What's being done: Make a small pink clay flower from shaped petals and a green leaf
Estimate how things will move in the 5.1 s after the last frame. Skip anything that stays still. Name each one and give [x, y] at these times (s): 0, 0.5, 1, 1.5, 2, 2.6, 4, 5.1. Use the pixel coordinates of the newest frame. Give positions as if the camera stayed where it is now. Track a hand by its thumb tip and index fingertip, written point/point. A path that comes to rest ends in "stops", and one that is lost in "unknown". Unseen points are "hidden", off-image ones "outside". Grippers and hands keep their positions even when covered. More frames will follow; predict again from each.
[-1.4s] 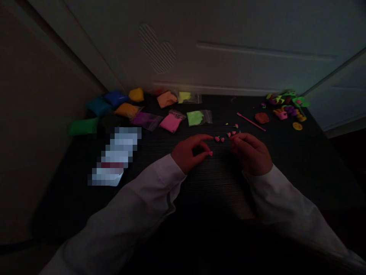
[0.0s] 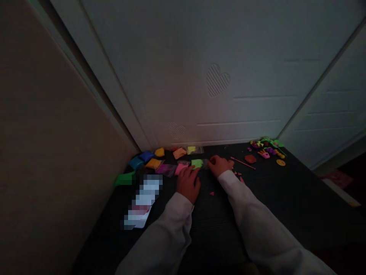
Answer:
bag of light green clay: [198, 163] [199, 161] [197, 173] [199, 175] [198, 179] [198, 175] [199, 177] [198, 173]
left hand: [199, 178]/[200, 169] [199, 174]/[190, 160] [201, 172]/[201, 171] [202, 175]/[202, 174] [203, 178]/[203, 179] [200, 173]/[200, 172] [203, 176]/[203, 176] [200, 173]/[200, 171]
right hand: [208, 162]/[210, 162] [208, 161]/[209, 156] [209, 173]/[205, 169] [207, 174]/[204, 171] [206, 178]/[202, 175] [215, 164]/[214, 164] [208, 175]/[205, 172] [219, 161]/[218, 158]

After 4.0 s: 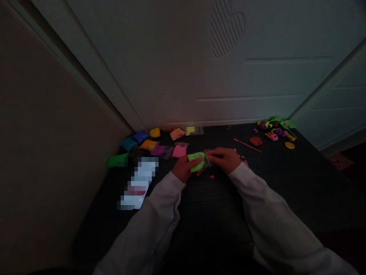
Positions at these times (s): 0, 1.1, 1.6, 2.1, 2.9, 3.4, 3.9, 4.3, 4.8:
bag of light green clay: [198, 160] [196, 156] [199, 159] [199, 159] [194, 154] [193, 149] [194, 149] [197, 150] [197, 150]
left hand: [203, 159]/[202, 159] [199, 155]/[199, 154] [202, 158]/[202, 156] [202, 159]/[202, 158] [197, 155]/[197, 153] [194, 152]/[192, 148] [196, 155]/[186, 146] [194, 156]/[183, 141] [201, 161]/[203, 159]
right hand: [208, 158]/[205, 155] [221, 144]/[221, 140] [214, 147]/[211, 150] [209, 153]/[209, 156] [207, 156]/[207, 158] [208, 157]/[208, 158] [225, 142]/[223, 138] [231, 133]/[227, 140] [219, 144]/[217, 140]

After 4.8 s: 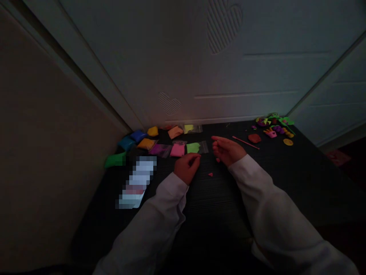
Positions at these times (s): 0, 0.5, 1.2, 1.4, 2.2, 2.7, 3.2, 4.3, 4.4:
tiny green clay leaf: hidden hidden hidden hidden [212, 159] [218, 179] [219, 179] [219, 182] [219, 183]
right hand: [217, 142]/[215, 138] [216, 141]/[216, 143] [224, 134]/[223, 142] [220, 139]/[219, 137] [213, 160]/[215, 158] [222, 184]/[223, 178] [225, 187]/[219, 179] [226, 196]/[216, 187] [226, 193]/[218, 183]

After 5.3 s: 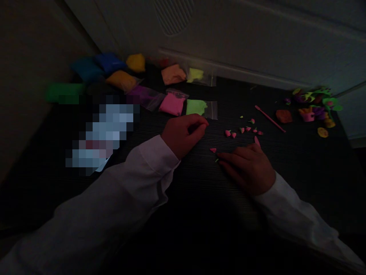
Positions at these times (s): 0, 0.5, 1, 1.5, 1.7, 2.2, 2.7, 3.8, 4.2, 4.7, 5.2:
right hand: [224, 165]/[219, 156] [223, 166]/[221, 160] [225, 177]/[217, 164] [224, 175]/[217, 162] [223, 178]/[215, 164] [224, 177]/[216, 163] [229, 172]/[222, 158] [223, 169]/[221, 159] [224, 170]/[218, 156] [223, 175]/[215, 161] [230, 170]/[221, 155]

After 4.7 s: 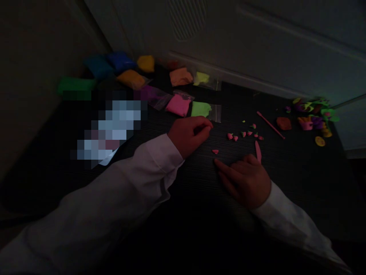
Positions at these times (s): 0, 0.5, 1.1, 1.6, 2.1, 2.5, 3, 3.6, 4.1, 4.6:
tiny green clay leaf: [220, 158] [221, 158] hidden hidden hidden hidden [232, 159] [230, 155] [229, 157] [230, 150]
left hand: [210, 129]/[213, 129] [210, 129]/[213, 129] [210, 129]/[213, 129] [210, 129]/[213, 130] [210, 129]/[212, 129] [210, 129]/[212, 129] [213, 132]/[215, 131] [226, 159]/[228, 152] [227, 158]/[227, 153] [227, 149]/[227, 145]
right hand: [223, 176]/[216, 162] [231, 172]/[223, 157] [230, 172]/[221, 158] [228, 174]/[221, 160] [229, 175]/[222, 161] [230, 174]/[223, 160] [237, 167]/[233, 159] [238, 164]/[233, 156] [236, 163]/[229, 154] [233, 163]/[234, 142]

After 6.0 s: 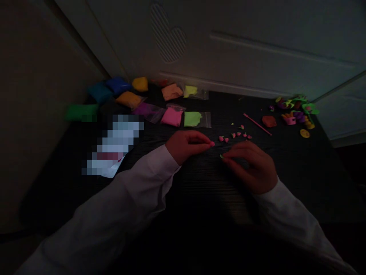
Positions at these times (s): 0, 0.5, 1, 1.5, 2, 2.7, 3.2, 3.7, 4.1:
small pink clay flower bud: [212, 144] [215, 146] [220, 149] [219, 147] [220, 149] [221, 149] [223, 150] [224, 151] [225, 154]
left hand: [212, 148]/[212, 145] [215, 153]/[211, 145] [217, 152]/[214, 148] [217, 152]/[216, 147] [218, 153]/[216, 148] [218, 153]/[216, 148] [222, 158]/[220, 150] [221, 155]/[220, 150] [221, 156]/[222, 152]

